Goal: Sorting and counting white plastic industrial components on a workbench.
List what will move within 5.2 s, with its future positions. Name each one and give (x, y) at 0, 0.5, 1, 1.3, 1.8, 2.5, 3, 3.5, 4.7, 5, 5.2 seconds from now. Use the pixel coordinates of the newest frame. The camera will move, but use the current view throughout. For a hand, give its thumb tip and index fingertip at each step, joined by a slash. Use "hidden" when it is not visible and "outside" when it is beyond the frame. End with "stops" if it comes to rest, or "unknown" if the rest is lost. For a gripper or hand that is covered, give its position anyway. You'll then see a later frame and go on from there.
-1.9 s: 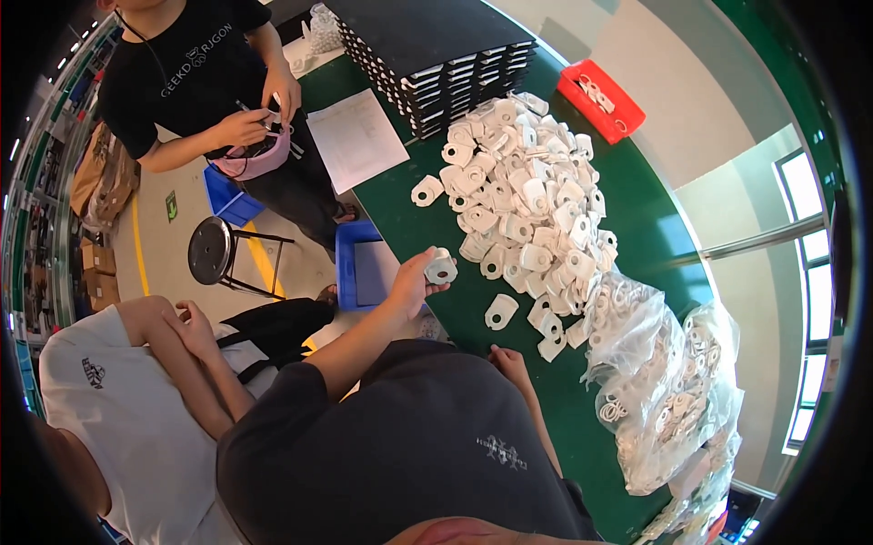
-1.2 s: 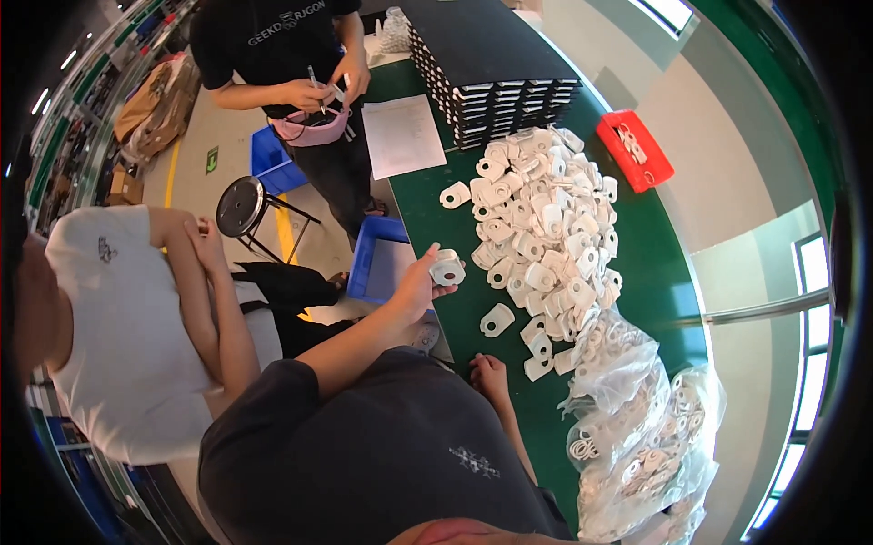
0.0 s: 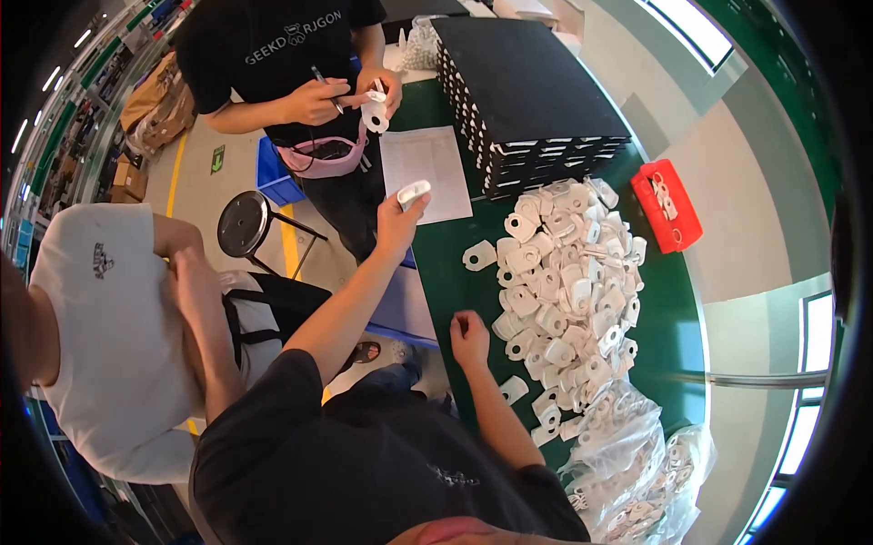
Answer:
white plastic housing with round hole: (413, 192) (415, 166) (420, 110) (416, 85) (434, 260) (412, 190) (418, 91) (469, 201) (451, 388) (473, 389) (467, 392)
left hand: (427, 196)/(423, 190) (403, 152)/(415, 155) (423, 106)/(424, 107) (420, 85)/(420, 88) (433, 261)/(435, 262) (413, 201)/(411, 184) (423, 92)/(412, 88) (464, 210)/(460, 194) (449, 392)/(451, 381) (471, 396)/(473, 386) (466, 400)/(468, 390)
right hand: (454, 318)/(457, 317) (427, 258)/(430, 255) (427, 262)/(430, 257) (427, 262)/(429, 258) (426, 267)/(433, 260) (427, 351)/(429, 348) (452, 339)/(449, 348) (455, 336)/(450, 348) (472, 412)/(470, 418) stops

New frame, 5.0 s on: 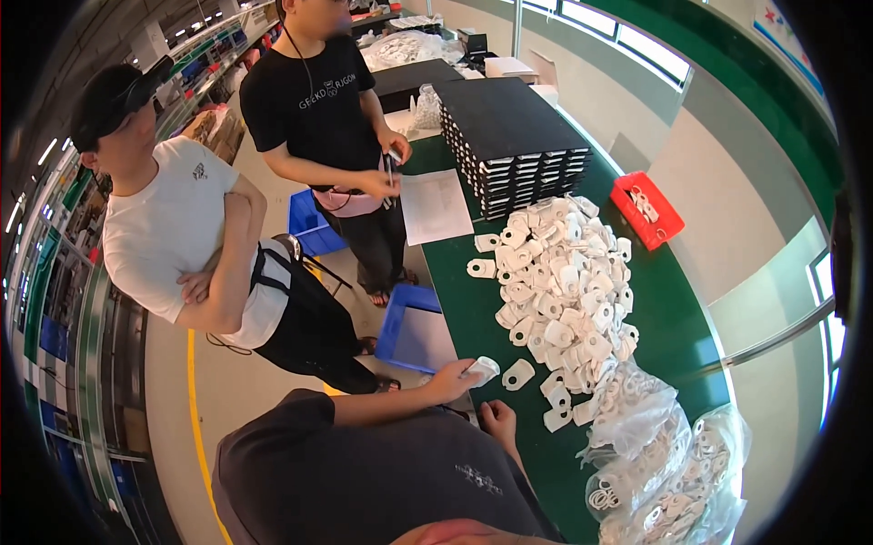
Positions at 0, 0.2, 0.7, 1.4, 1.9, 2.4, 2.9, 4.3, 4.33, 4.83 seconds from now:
white plastic housing with round hole: (482, 371) (477, 374) (476, 378) (482, 344) (494, 348) (492, 373) (477, 349) (512, 416) (513, 419) (509, 440)
left hand: (480, 376)/(482, 370) (475, 379)/(478, 373) (474, 384)/(475, 379) (482, 352)/(487, 341) (496, 354)/(502, 347) (493, 375)/(497, 370) (474, 352)/(478, 344) (533, 399)/(531, 412) (534, 404)/(531, 416) (520, 426)/(524, 433)
right hand: (484, 404)/(484, 411) (483, 404)/(484, 411) (483, 404)/(485, 411) (481, 402)/(480, 407) (482, 400)/(480, 404) (480, 401)/(479, 404) (480, 402)/(480, 404) (557, 475)/(577, 475) (567, 474)/(589, 474) (599, 401)/(621, 384)

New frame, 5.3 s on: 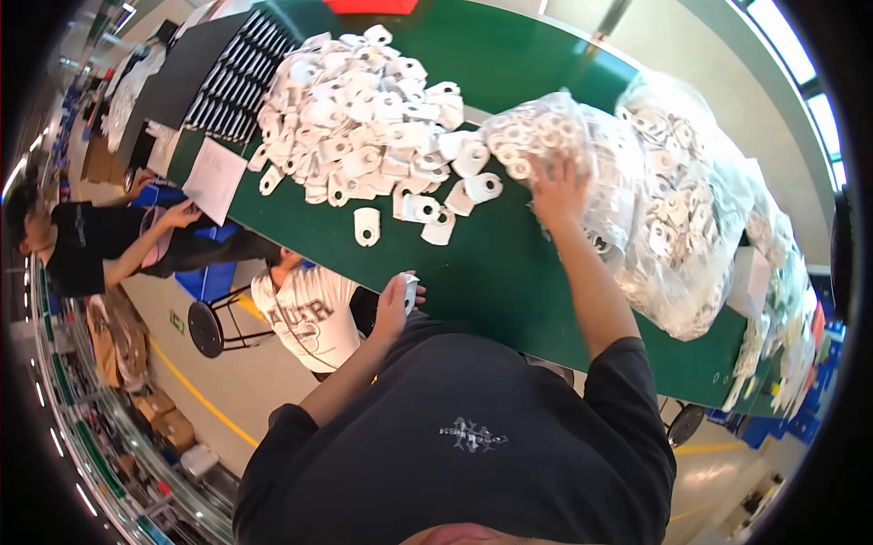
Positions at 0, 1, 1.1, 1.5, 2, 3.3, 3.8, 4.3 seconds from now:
white plastic housing with round hole: (408, 292) (392, 283) (395, 283) (399, 261) (402, 257) (404, 260) (414, 261) (414, 265)
white plastic shell with hole: (438, 228) (438, 228) (438, 228) (435, 230) (438, 241) (433, 255) hidden hidden
white plastic shell with hole: (461, 198) (461, 198) (461, 198) (461, 198) (461, 198) (461, 198) (461, 198) (463, 229)
white plastic shell with hole: (483, 187) (483, 187) (483, 187) (483, 187) (483, 187) (483, 187) (483, 187) (489, 224)
left hand: (399, 278)/(414, 274) (395, 282)/(399, 267) (398, 283)/(400, 267) (416, 277)/(409, 242) (417, 269)/(413, 242) (408, 252)/(403, 264) (433, 279)/(431, 249) (428, 278)/(428, 254)
right hand: (538, 185)/(533, 155) (470, 255)/(470, 247) (470, 255)/(470, 247) (441, 249)/(448, 223) (444, 276)/(447, 248) (433, 253)/(439, 239) (450, 240)/(447, 226) (462, 252)/(458, 226)

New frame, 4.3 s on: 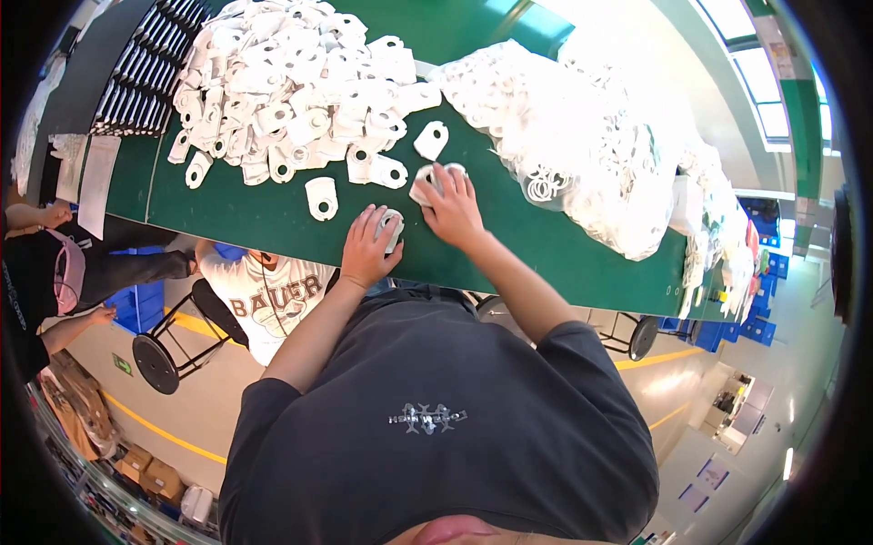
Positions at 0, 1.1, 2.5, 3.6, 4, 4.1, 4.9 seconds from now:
white plastic housing with round hole: (390, 230) (458, 227) (468, 239) stops
white plastic shell with hole: (322, 198) (322, 198) (328, 195) (308, 127) (307, 130) hidden hidden
white plastic shell with hole: (431, 139) (454, 184) (450, 175) hidden hidden hidden hidden
white plastic shell with hole: (389, 172) (424, 198) (407, 197) stops
white plastic shell with hole: (420, 97) (420, 97) (425, 106) (413, 112) (445, 174) (443, 178) hidden
white plastic shell with hole: hidden hidden hidden hidden (410, 125) (410, 125) (399, 139)
left hand: (397, 242)/(395, 217) (448, 239)/(439, 205) (356, 216)/(333, 190) (325, 157)/(311, 130) (320, 151)/(297, 128) (333, 161)/(305, 143) (406, 175)/(399, 148)
right hand: (427, 209)/(420, 182) (450, 184)/(451, 171) (437, 135)/(427, 115) (417, 132)/(417, 105) (447, 175)/(446, 139) (424, 151)/(425, 117) (419, 156)/(420, 125)

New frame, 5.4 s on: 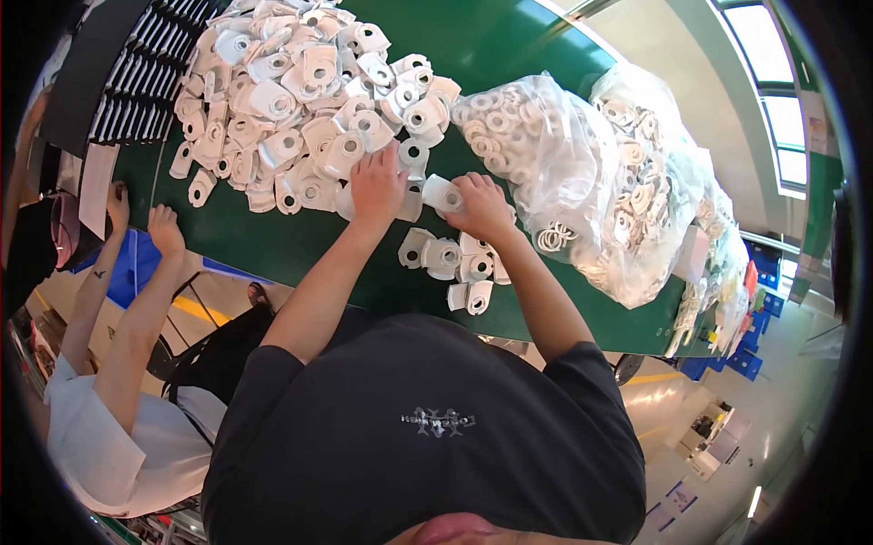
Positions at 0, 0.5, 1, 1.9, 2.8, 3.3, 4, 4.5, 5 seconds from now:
white plastic shell with hole: (443, 195) (471, 216) hidden hidden hidden hidden hidden hidden hidden
white plastic shell with hole: (413, 155) (413, 155) (413, 155) (397, 244) hidden hidden hidden hidden hidden
white plastic shell with hole: (408, 200) (408, 200) (408, 200) (390, 218) (415, 184) (430, 201) (430, 201) hidden hidden
white plastic shell with hole: hidden hidden hidden hidden hidden (412, 240) (402, 246) (396, 250) (396, 250)
white plastic shell with hole: hidden hidden hidden hidden (422, 114) (420, 123) (416, 160) (434, 162) (432, 196)
left hand: (407, 172)/(398, 146) (398, 161)/(398, 152) (438, 230)/(440, 220) (424, 259)/(425, 228) (436, 224)/(433, 195) (413, 228)/(413, 200) (424, 246)/(430, 232) (425, 212)/(421, 180) (427, 214)/(417, 178)
right hand: (454, 215)/(456, 186) (496, 231)/(479, 200) (465, 213)/(459, 189) (428, 188)/(424, 168) (472, 223)/(473, 201) (420, 143)/(424, 109) (449, 193)/(456, 160) (440, 196)/(432, 169) (431, 146)/(418, 125)

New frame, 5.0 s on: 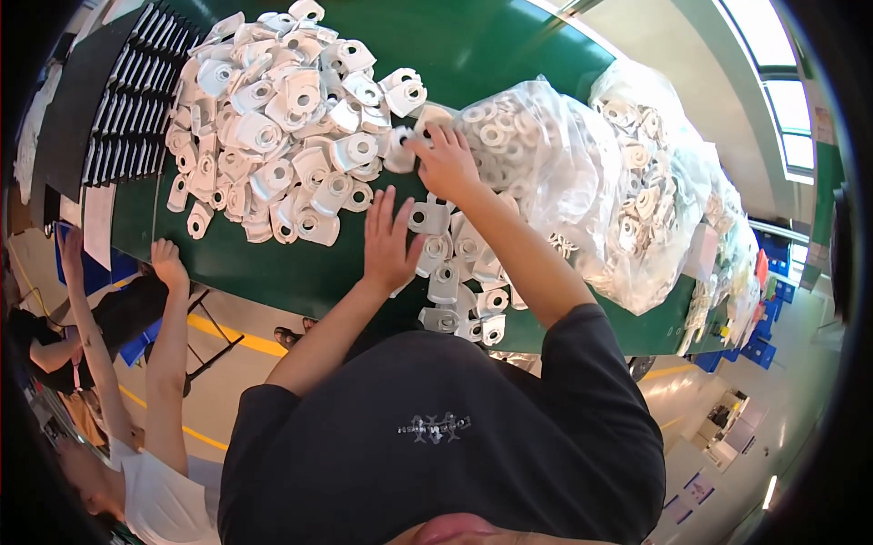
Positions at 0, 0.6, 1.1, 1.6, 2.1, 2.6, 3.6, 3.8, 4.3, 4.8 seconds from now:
white plastic shell with hole: (406, 95) (392, 95) (428, 133) hidden hidden hidden hidden hidden hidden hidden
white plastic shell with hole: hidden hidden hidden (369, 175) (395, 215) (404, 220) (404, 220) (404, 220) (404, 220) hidden
white plastic shell with hole: hidden hidden hidden hidden (399, 116) (402, 124) (392, 148) (361, 157) (389, 188) (348, 192)
left hand: (424, 236)/(411, 201) (449, 252)/(442, 220) (382, 218)/(372, 191) (350, 173)/(343, 149) (398, 241)/(390, 213) (403, 224)/(396, 196) (432, 272)/(439, 250) (411, 261)/(415, 239) (348, 217)/(344, 193) (304, 222)/(283, 203)
right hand: (426, 164)/(410, 144) (405, 114)/(391, 73) (422, 151)/(435, 129) (409, 140)/(418, 126) (393, 100)/(402, 89) (385, 129)/(412, 104) (421, 183)/(419, 160) (372, 177)/(357, 149) (423, 182)/(418, 172) (370, 217)/(356, 193)

